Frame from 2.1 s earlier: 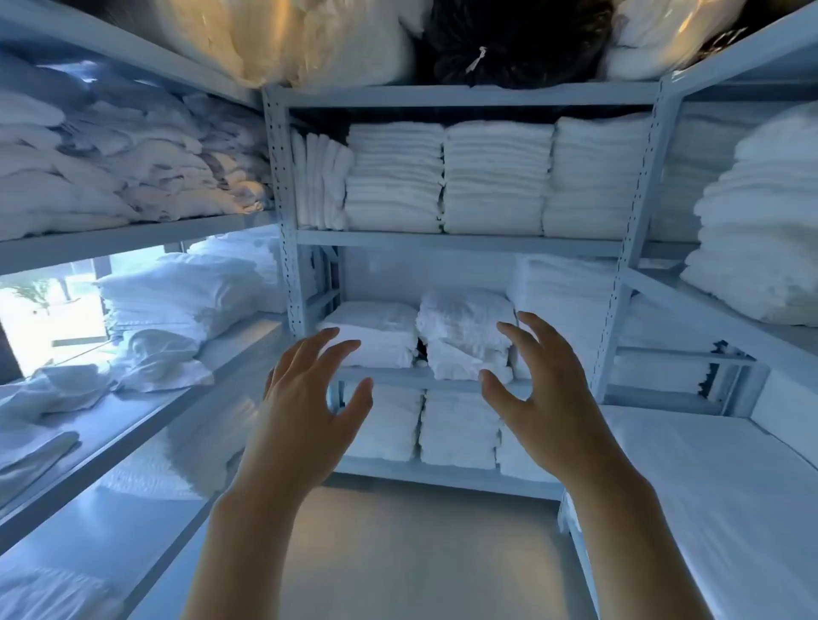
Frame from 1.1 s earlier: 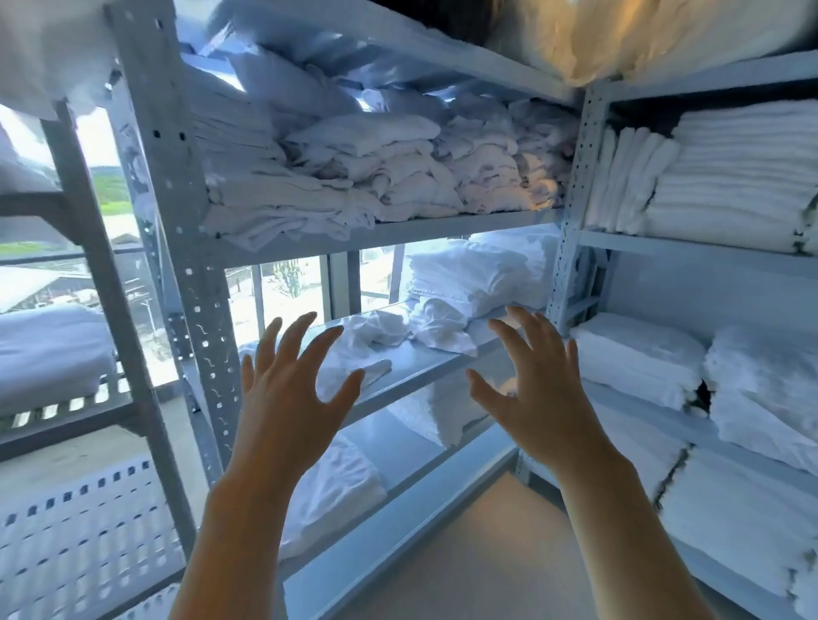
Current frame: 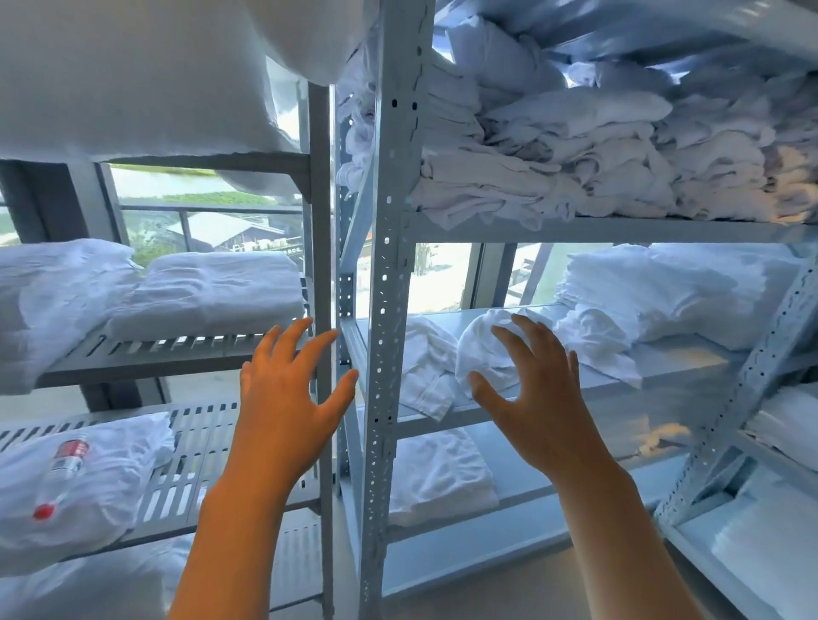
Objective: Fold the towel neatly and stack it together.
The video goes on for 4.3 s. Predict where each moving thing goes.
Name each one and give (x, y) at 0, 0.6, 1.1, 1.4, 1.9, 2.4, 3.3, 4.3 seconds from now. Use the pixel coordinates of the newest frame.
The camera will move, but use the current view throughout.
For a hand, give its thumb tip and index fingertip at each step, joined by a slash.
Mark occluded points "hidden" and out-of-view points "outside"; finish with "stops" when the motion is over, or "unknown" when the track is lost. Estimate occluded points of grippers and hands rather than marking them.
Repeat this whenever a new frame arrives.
left hand: (352, 371)/(335, 332) (514, 349)/(491, 313) (612, 348)/(588, 314) (614, 341)/(588, 320) (553, 326)/(544, 308) (508, 320)/(500, 308) (527, 372)/(511, 350) (532, 376)/(524, 364)
right hand: (474, 370)/(492, 329) (627, 348)/(623, 313) (714, 360)/(704, 327) (703, 364)/(695, 335) (626, 335)/(625, 318) (556, 324)/(559, 313) (537, 338)/(537, 325) (504, 352)/(491, 329)

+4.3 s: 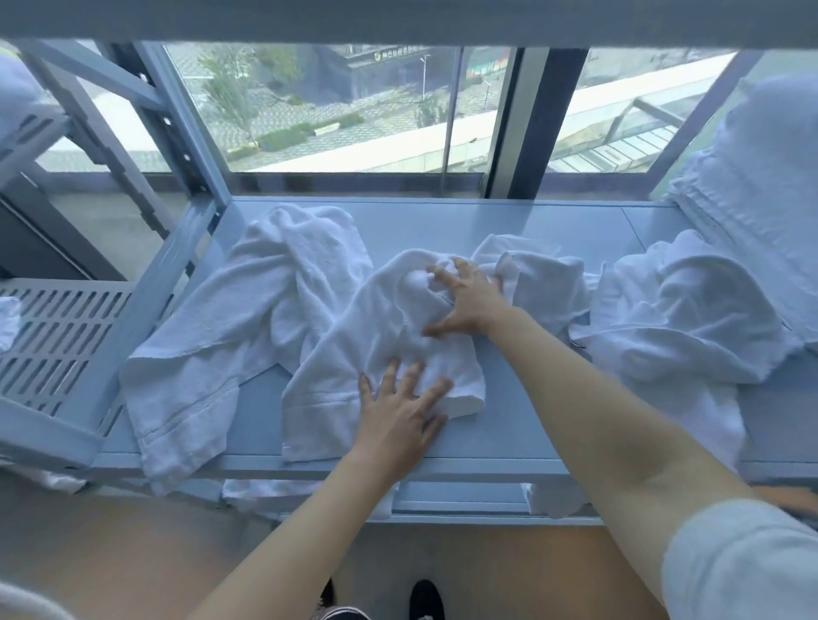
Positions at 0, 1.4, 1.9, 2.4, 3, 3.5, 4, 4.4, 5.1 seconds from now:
crumpled white towel: (403, 339) (458, 337) (452, 304) (318, 242) (302, 297) (291, 301) (242, 292) (257, 272) (257, 272)
crumpled white towel: (243, 326) (243, 326) (243, 326) (243, 326) (243, 326) (338, 385) (287, 371) (294, 353) (294, 353)
left hand: (442, 412)/(445, 377) (452, 356)/(442, 318) (449, 302)/(460, 263) (280, 255)/(271, 207) (269, 379)/(261, 316) (263, 373)/(242, 319) (219, 360)/(188, 317) (252, 342)/(228, 292) (525, 346)/(510, 296)
right hand: (425, 333)/(430, 269) (493, 357)/(494, 310) (514, 297)/(501, 278) (344, 236)/(330, 221) (294, 348)/(292, 293) (288, 374)/(294, 300) (226, 358)/(233, 287) (257, 348)/(266, 287) (538, 339)/(557, 283)

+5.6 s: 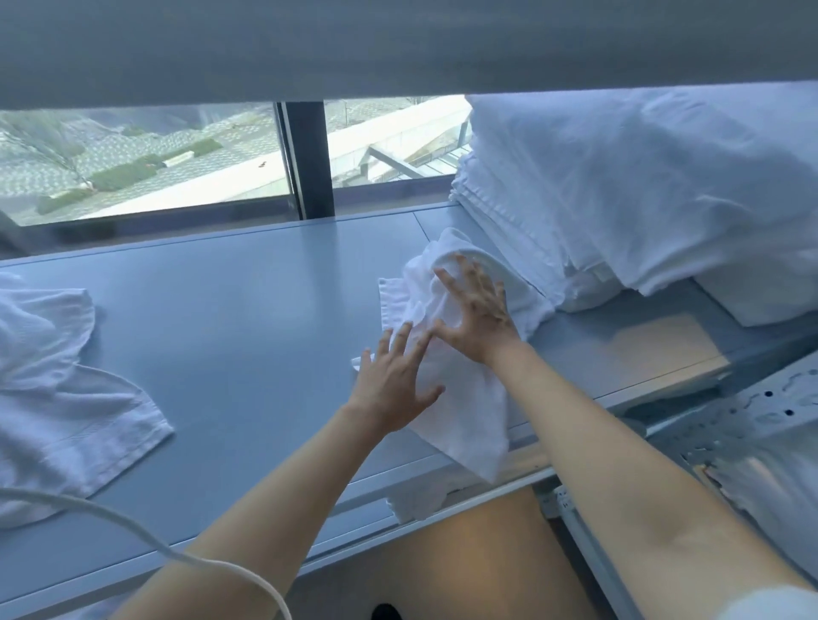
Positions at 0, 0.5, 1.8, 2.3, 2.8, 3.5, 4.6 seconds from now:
white terry hand towel: (460, 352) (421, 348) (345, 394) (373, 417) (361, 420) (367, 415) (370, 435)
left hand: (441, 386)/(427, 328) (384, 399)/(378, 349) (323, 455)/(295, 393) (306, 429)/(336, 383) (268, 454)/(280, 389) (217, 459)/(272, 424) (297, 393)/(285, 358)
right hand: (432, 322)/(438, 270) (385, 347)/(386, 303) (317, 351)/(325, 327) (393, 377)/(409, 360) (351, 366)/(361, 339) (407, 343)/(396, 312) (399, 354)/(392, 323)

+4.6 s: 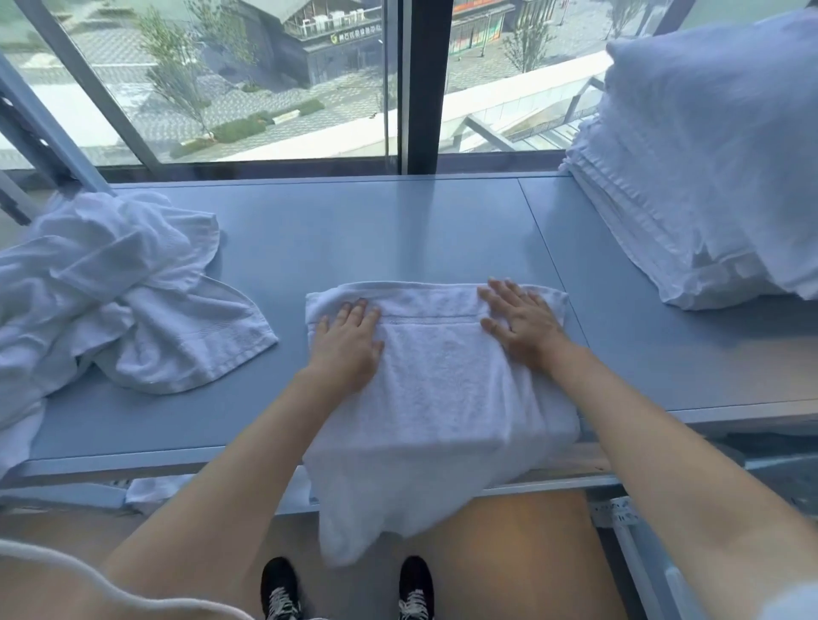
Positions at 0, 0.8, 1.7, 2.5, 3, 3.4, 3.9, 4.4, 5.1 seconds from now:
white terry hand towel: (435, 396) (471, 409) (468, 424) (451, 413) (439, 372) (443, 370) (440, 371) (423, 350) (431, 351)
left hand: (381, 337)/(373, 304) (435, 378)/(413, 339) (412, 441)/(391, 409) (399, 428)/(375, 387) (382, 302)/(368, 274) (379, 301)/(364, 273) (365, 423)/(350, 379) (357, 313)/(343, 281) (379, 429)/(373, 386)
right hand: (484, 319)/(481, 288) (516, 331)/(510, 305) (528, 398)/(528, 357) (510, 386)/(514, 345) (490, 277)/(493, 253) (495, 375)/(501, 334) (495, 379)/(504, 336) (471, 297)/(480, 266) (487, 372)/(490, 331)

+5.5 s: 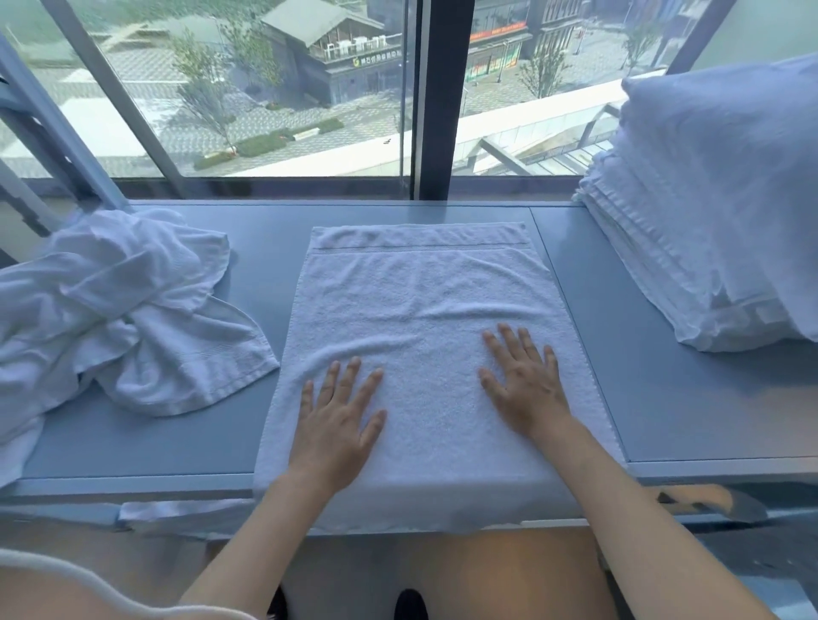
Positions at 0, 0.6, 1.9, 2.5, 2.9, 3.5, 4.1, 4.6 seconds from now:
white terry hand towel: (432, 373) (435, 372) (434, 382) (416, 482) outside outside outside (591, 595)
left hand: (380, 408)/(375, 365) (382, 386)/(376, 347) (344, 487)/(345, 433) (250, 557)/(248, 552) outside outside outside (356, 581)/(362, 583)
right hand: (485, 368)/(490, 330) (441, 420)/(435, 379) (546, 480)/(537, 423) (592, 549)/(584, 552) outside outside outside (791, 499)/(757, 481)

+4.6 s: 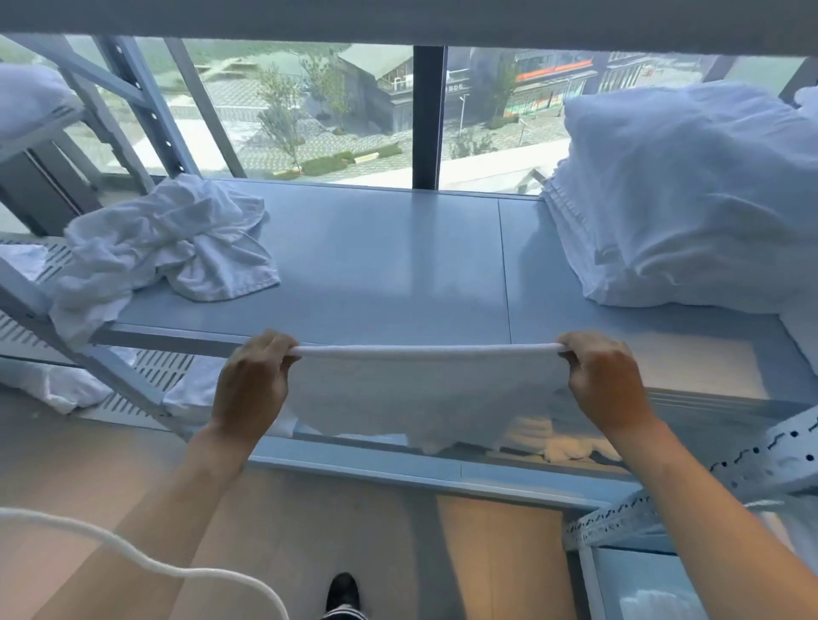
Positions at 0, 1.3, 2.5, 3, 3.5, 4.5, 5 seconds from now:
white terry hand towel: (428, 390) (403, 352) (404, 335) (395, 327) (390, 316) (398, 297) (393, 293)
left hand: (289, 356)/(291, 354) (299, 313)/(303, 308) (353, 285)/(338, 264) (340, 288)/(330, 266) (372, 329)/(373, 301) (384, 281)/(386, 261) (367, 335)/(362, 307)
right hand: (576, 356)/(561, 347) (527, 336)/(514, 322) (485, 292)/(509, 277) (411, 339)/(421, 310) (410, 325)/(420, 298) (423, 333)/(431, 304) (421, 325)/(430, 298)

